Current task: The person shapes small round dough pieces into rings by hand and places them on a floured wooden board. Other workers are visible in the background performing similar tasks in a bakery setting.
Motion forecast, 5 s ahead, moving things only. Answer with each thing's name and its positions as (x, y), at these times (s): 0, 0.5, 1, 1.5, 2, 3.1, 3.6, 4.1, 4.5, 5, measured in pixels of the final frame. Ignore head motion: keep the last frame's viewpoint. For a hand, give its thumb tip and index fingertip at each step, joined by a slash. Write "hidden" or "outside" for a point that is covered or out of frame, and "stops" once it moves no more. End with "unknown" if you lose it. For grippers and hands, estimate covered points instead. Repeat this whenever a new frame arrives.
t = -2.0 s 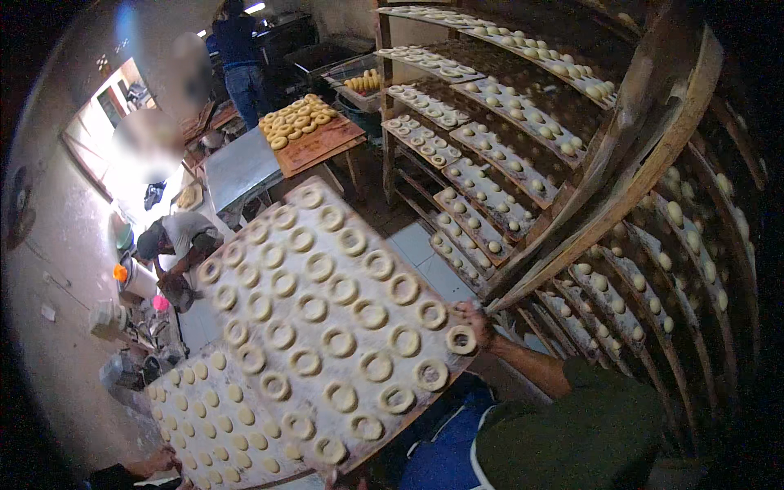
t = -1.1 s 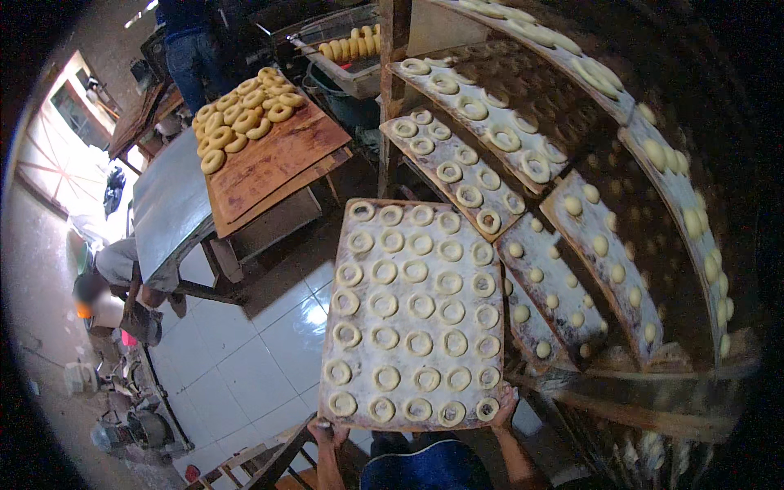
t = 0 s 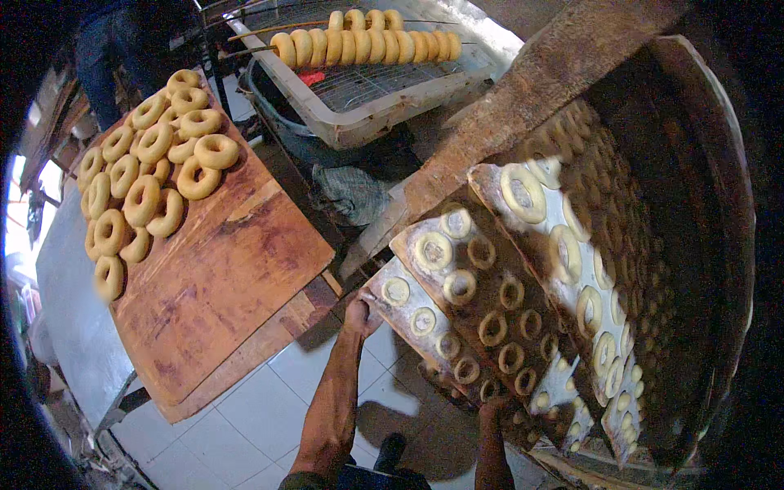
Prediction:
wooden board of dough rings: (431, 333) (422, 313) (420, 293) hidden hidden hidden hidden hidden hidden hidden
left hand: (370, 288)/(380, 284) (373, 272)/(391, 258) (372, 290)/(381, 287) outside outside unknown
right hand: (509, 387)/(507, 377) (498, 372)/(501, 365) (435, 461)/(442, 444) outside unknown

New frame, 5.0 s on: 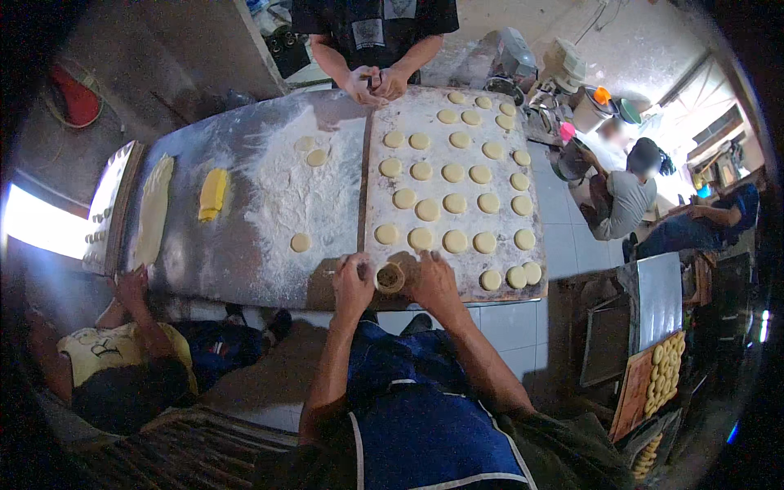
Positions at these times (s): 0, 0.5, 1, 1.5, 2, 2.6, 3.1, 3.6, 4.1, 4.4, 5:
dough piece: (300, 243) (300, 243) (300, 234) (346, 237) (385, 238) (398, 263) (384, 240) stops
dough piece: (387, 233) (382, 236) (340, 239) (300, 241) (300, 241) (300, 241) (300, 241) (300, 241) (293, 201) (329, 221) (361, 246)
dough piece: (420, 239) (426, 242) (340, 232) (296, 209) stops
dough piece: hidden hidden hidden hidden (404, 198) (404, 198) (404, 198) (404, 196) (366, 212) (343, 222) (300, 242)
dough piece: hidden hidden hidden hidden (427, 209) (427, 209) (427, 209) (430, 212) (332, 223) (303, 221) (303, 221)
left hand: (368, 263)/(363, 254) (392, 239)/(385, 222) (310, 228)/(302, 221) (342, 242)/(342, 225) (369, 230)/(374, 234) (385, 247)/(394, 253) (369, 227)/(365, 219) (405, 195)/(396, 181) (306, 201)/(295, 189) (318, 224)/(318, 219) (355, 246)/(351, 217)
right hand: (409, 275)/(420, 249) (420, 253)/(424, 241) (347, 229)/(353, 223) (351, 240)/(347, 222) (393, 215)/(390, 247) (405, 251)/(408, 272) (407, 239)/(417, 215) (427, 221)/(436, 212) (337, 224)/(344, 214) (336, 230)/(343, 220) (367, 217)/(366, 213)

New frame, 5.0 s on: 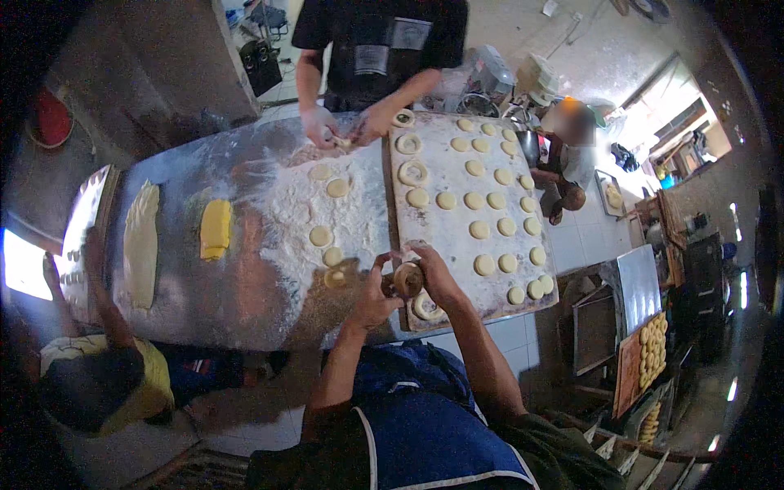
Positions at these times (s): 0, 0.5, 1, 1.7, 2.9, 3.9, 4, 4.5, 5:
dough piece: (407, 279) (441, 292) (455, 308) (462, 304) stops
dough piece: (336, 278) (336, 278) (336, 278) (336, 278) (371, 270) (444, 282) (450, 279) (456, 268) (456, 268)
left hand: (403, 280)/(393, 251) (422, 270)/(435, 277) (439, 291)/(448, 303) (446, 293)/(444, 279) (368, 277)/(363, 268) (412, 270)/(429, 269) (420, 271)/(426, 265) (437, 255)/(429, 243) (429, 257)/(424, 248)
right hand: (411, 251)/(403, 246) (458, 266)/(441, 289) (468, 291)/(452, 313) (480, 291)/(489, 271) (376, 276)/(382, 248) (453, 263)/(447, 285) (455, 267)/(451, 287) (480, 275)/(490, 254) (499, 266)/(504, 264)

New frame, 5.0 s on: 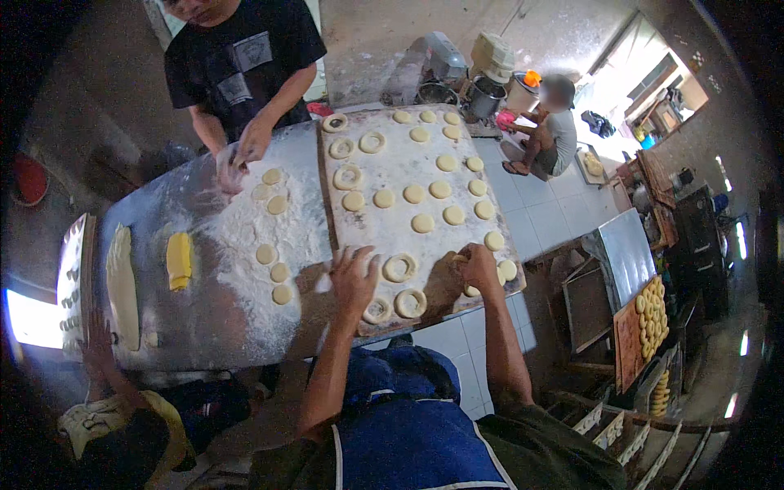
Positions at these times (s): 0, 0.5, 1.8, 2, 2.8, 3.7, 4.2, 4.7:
dough piece: (282, 294) (265, 303) (376, 284) (401, 294) (446, 292) stops
dough piece: (463, 261) (301, 261) (282, 294) (282, 294) (282, 294) (297, 295) (320, 286) (373, 276)
dough piece: hidden hidden (473, 286) (473, 286) (476, 282) (281, 294) stops
left hand: (371, 260)/(365, 252) (269, 288)/(266, 286) (349, 265)/(363, 270) (376, 275)/(390, 280) (443, 284)/(439, 272) (296, 299)/(297, 294) (320, 303)/(314, 276) (348, 261)/(360, 274)
right hand: (453, 258)/(459, 255) (303, 257)/(305, 244) (381, 261)/(374, 286) (410, 272)/(404, 294) (466, 292)/(470, 283) (306, 298)/(314, 283) (337, 268)/(330, 271) (380, 254)/(372, 284)

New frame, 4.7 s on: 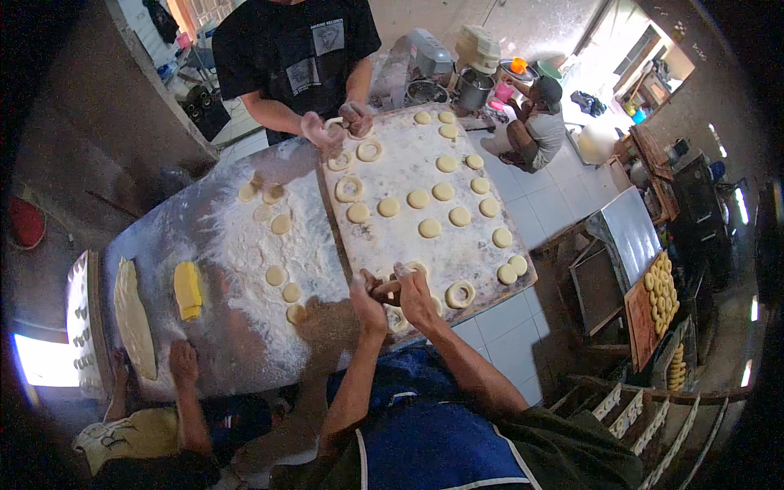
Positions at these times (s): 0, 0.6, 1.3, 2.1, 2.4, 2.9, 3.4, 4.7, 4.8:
dough piece: (387, 288) (449, 293) (445, 261) stops
dough piece: (295, 314) (295, 314) (295, 314) (295, 314) (295, 314) (306, 278) (342, 283) (448, 291) (464, 294)
dough piece: (507, 273) (507, 273) (500, 263) (262, 309) (246, 300) (253, 301) (260, 302) stops
dough piece: (518, 265) (518, 265) (518, 262) (324, 250) (308, 249) (302, 279) (296, 313) stops
left hand: (360, 275)/(373, 286) (436, 289)/(423, 273) (500, 279)/(501, 263) (273, 306)/(266, 295) (270, 295)/(255, 284) (302, 280)/(305, 278) (344, 302)/(328, 272) (427, 272)/(434, 275) (449, 275)/(444, 277)
right hand: (392, 265)/(387, 295) (452, 275)/(448, 291) (512, 275)/(512, 259) (328, 256)/(327, 245) (311, 245)/(315, 238) (309, 281)/(316, 260) (351, 260)/(348, 261) (464, 268)/(444, 291) (469, 274)/(456, 294)

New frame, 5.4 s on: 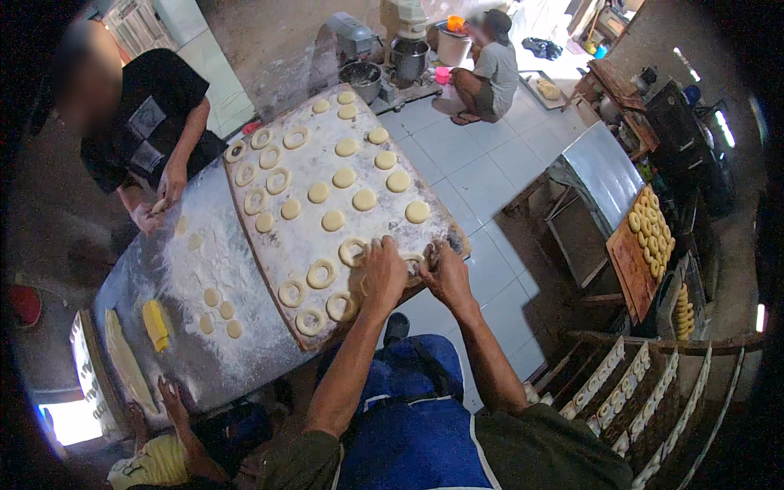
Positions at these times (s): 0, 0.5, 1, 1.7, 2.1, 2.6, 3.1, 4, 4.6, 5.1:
dough piece: (234, 328) (234, 328) (229, 360) (256, 308) (281, 305) (316, 282) (355, 268) (387, 252) (386, 236) (386, 236)
dough piece: (418, 212) (416, 212) (256, 311) (234, 329) stops
dough piece: (333, 220) (333, 220) (333, 220) (333, 220) (333, 220) (333, 220) (333, 220) (333, 220) (333, 220) (286, 257)
dough piece: hidden hidden (397, 182) (397, 182) (397, 182) (397, 182) (397, 182) (397, 182) (398, 181) (343, 218)
left hand: (394, 254)/(388, 245) (388, 264)/(384, 254) (230, 349)/(227, 346) (251, 312)/(254, 306) (274, 316)/(264, 296) (296, 282)/(301, 279) (323, 258)/(337, 256) (366, 235)/(373, 235) (364, 224)/(356, 213) (293, 256)/(277, 249)
right hand: (420, 265)/(433, 250) (419, 220)/(417, 208) (258, 306)/(265, 295) (254, 316)/(257, 289) (281, 310)/(270, 291) (308, 257)/(323, 288) (345, 242)/(351, 271) (396, 236)/(392, 242) (405, 193)/(396, 177) (345, 224)/(345, 214)

